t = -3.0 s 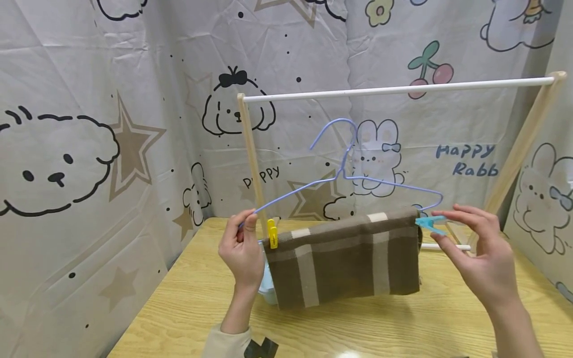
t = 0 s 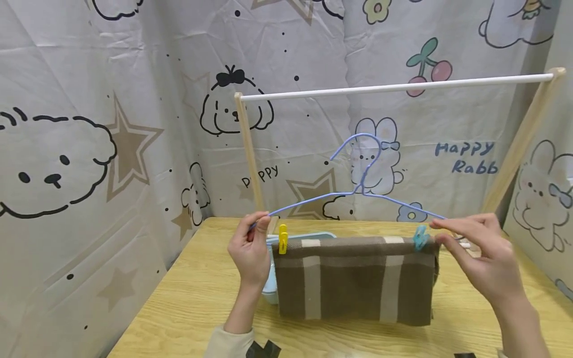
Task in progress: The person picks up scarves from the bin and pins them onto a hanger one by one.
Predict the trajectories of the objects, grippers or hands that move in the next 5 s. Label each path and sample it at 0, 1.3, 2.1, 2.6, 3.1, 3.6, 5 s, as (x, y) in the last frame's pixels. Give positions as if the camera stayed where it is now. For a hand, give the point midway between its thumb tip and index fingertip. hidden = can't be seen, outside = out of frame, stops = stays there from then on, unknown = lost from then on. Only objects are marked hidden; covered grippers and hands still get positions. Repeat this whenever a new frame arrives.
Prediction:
blue wire hanger: (361, 192) (363, 185) (395, 163) (399, 161) (400, 159) (403, 156) (439, 113)
brown plaid scarf: (355, 279) (359, 283) (362, 266) (367, 262) (368, 264) (373, 260) (428, 215)
blue clothespin: (420, 238) (428, 247) (444, 239) (449, 236) (451, 235) (453, 234) (492, 183)
yellow clothespin: (283, 239) (283, 222) (294, 197) (302, 192) (305, 191) (309, 187) (371, 148)
left hand: (270, 215) (248, 202) (256, 205) (263, 209) stops
right hand: (432, 230) (445, 222) (466, 215) (473, 214) (475, 213) (477, 212) (511, 156)

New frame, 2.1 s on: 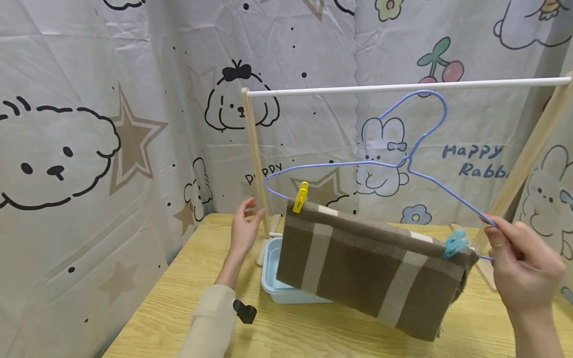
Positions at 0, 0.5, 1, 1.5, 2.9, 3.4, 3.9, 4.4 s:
blue wire hanger: (406, 165) (410, 163) (411, 161) (415, 158) (452, 115) (449, 131) (450, 132) (445, 130)
brown plaid scarf: (369, 268) (375, 265) (375, 267) (380, 262) (436, 218) (438, 228) (438, 227) (425, 217)
blue clothespin: (456, 244) (461, 241) (462, 240) (464, 239) (504, 187) (502, 201) (501, 202) (484, 201)
yellow clothespin: (301, 197) (309, 192) (312, 191) (316, 187) (380, 148) (385, 161) (385, 161) (382, 154)
right hand: (479, 220) (486, 219) (488, 219) (491, 217) (526, 161) (518, 175) (520, 182) (520, 184)

